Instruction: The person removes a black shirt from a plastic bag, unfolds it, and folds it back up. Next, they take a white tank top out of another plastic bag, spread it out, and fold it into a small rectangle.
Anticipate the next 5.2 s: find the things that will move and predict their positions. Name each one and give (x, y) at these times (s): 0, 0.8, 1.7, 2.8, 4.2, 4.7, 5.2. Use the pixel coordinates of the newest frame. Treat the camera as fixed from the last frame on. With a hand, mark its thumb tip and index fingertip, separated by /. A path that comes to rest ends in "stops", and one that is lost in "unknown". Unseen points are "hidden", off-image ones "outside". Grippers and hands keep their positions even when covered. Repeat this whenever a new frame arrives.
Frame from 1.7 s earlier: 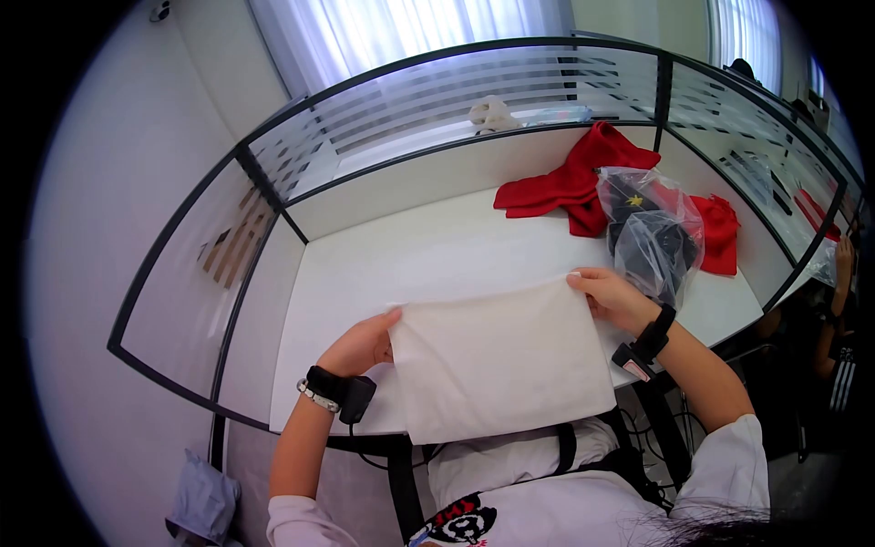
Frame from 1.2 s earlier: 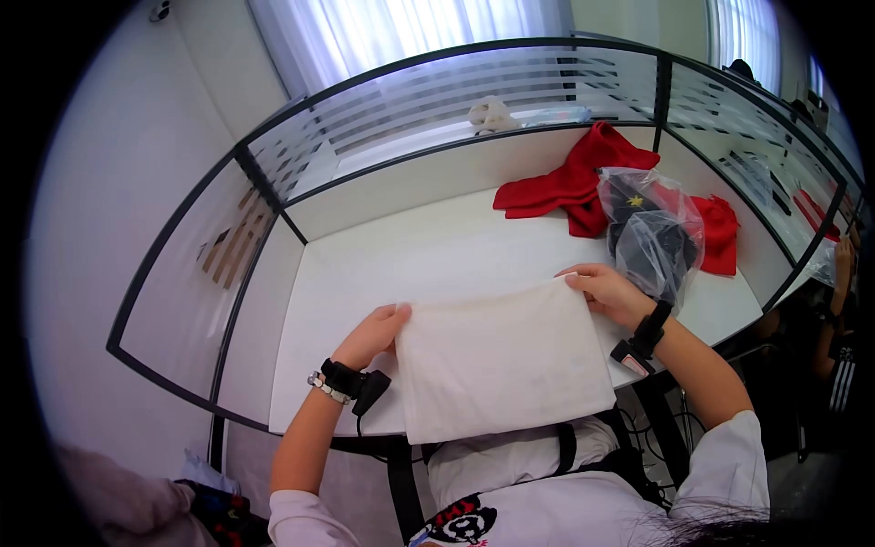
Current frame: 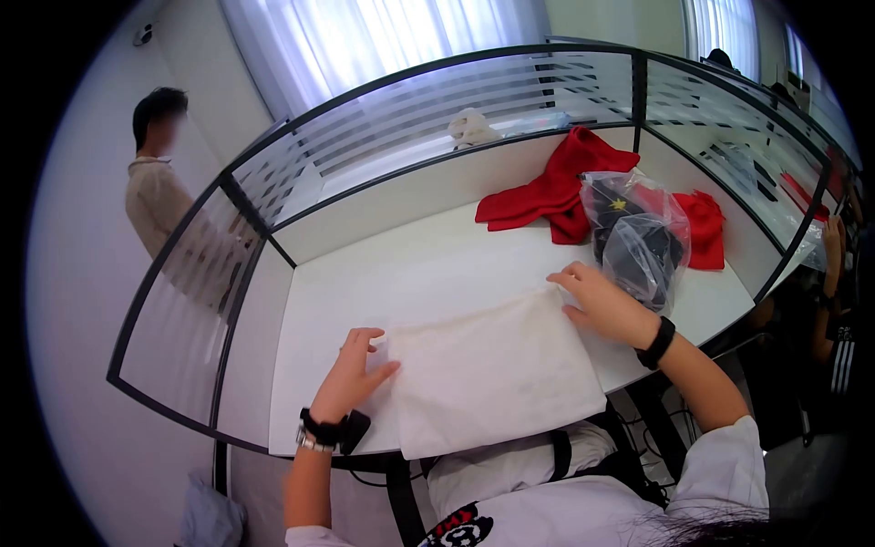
white tank top: (495, 376) (493, 373) (498, 372) (459, 387) (464, 371) (483, 404) (484, 402)
left hand: (394, 365)/(381, 336) (418, 446)/(433, 420) (407, 449)/(401, 425) (409, 442)/(421, 402) (423, 448)/(435, 422) (408, 487)/(422, 468) (406, 464)/(405, 449)
right hand: (567, 311)/(554, 276) (603, 398)/(569, 376) (432, 445)/(427, 434) (489, 371)/(478, 331) (532, 433)/(506, 418) (585, 438)/(553, 432) (580, 407)/(561, 398)

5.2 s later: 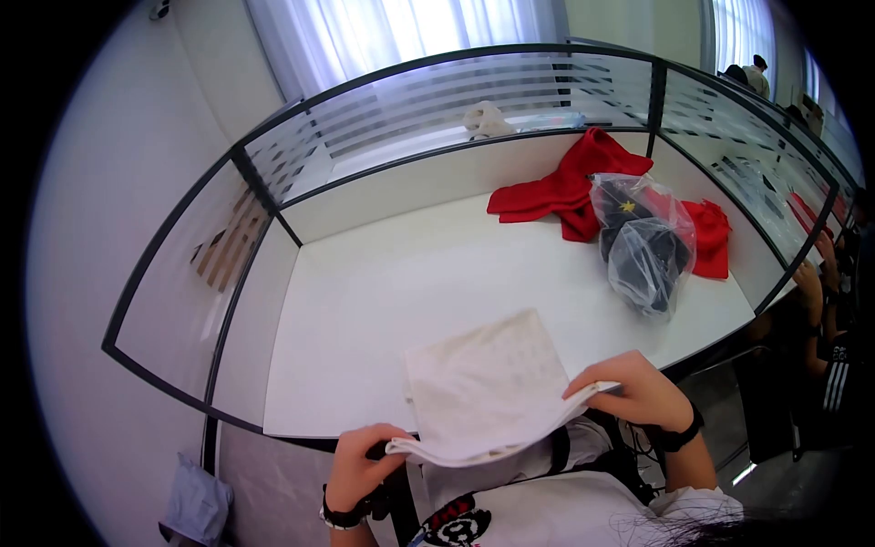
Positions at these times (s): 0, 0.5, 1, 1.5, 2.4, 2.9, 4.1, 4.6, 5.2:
white tank top: (489, 390) (482, 372) (483, 369) (477, 364) (477, 364) (477, 364) (477, 364) (474, 373) (494, 386)
left hand: (406, 448)/(406, 434) (398, 356)/(399, 354) (403, 348)/(399, 351) (468, 387)/(468, 357) unknown
right hand: (585, 400)/(566, 389) (544, 308)/(539, 306) (536, 305)/(547, 315) (494, 400)/(482, 360) (510, 385)/(514, 346) (484, 370)/(476, 333) (504, 369)/(510, 329) (523, 413)/(520, 371) (525, 453)/(503, 394)

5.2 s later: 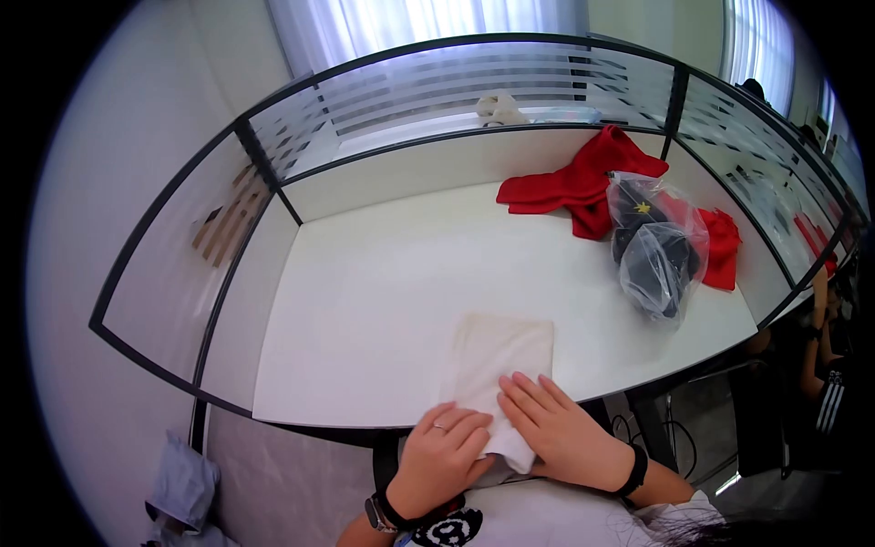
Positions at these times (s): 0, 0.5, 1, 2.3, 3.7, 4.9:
white tank top: (500, 386) (510, 388) (523, 406) (516, 373) (516, 387) (829, 405)
left hand: (484, 450)/(485, 430) (472, 459)/(493, 433) (485, 444)/(486, 416) (521, 431)/(523, 383) (469, 400)/(471, 378) (482, 385)/(483, 390)
right hand: (524, 455)/(506, 393) (562, 429)/(528, 406) (571, 432)/(554, 414) (527, 399)/(513, 365) (560, 389)/(558, 372) (826, 395)/(822, 399)

